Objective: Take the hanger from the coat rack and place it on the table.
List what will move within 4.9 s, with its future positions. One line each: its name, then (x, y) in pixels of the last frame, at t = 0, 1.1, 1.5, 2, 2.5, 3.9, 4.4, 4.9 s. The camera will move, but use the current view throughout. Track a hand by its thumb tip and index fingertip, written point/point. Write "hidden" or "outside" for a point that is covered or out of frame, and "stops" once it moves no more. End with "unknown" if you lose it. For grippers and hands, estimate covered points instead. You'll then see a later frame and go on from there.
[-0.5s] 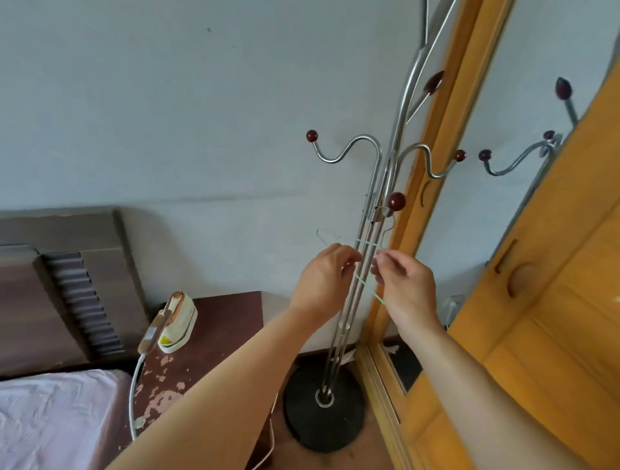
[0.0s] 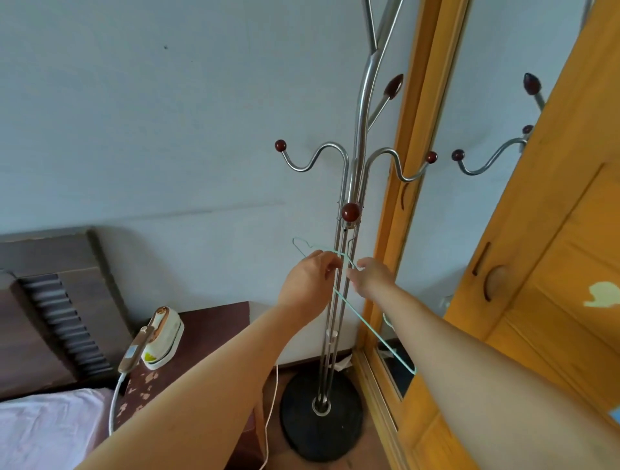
pale green wire hanger: (347, 278) (196, 317) outside hidden hidden hidden hidden hidden
left hand: (330, 264)/(339, 262) (178, 284)/(186, 284) outside unknown
right hand: (351, 264)/(355, 263) (195, 283)/(201, 298) outside unknown

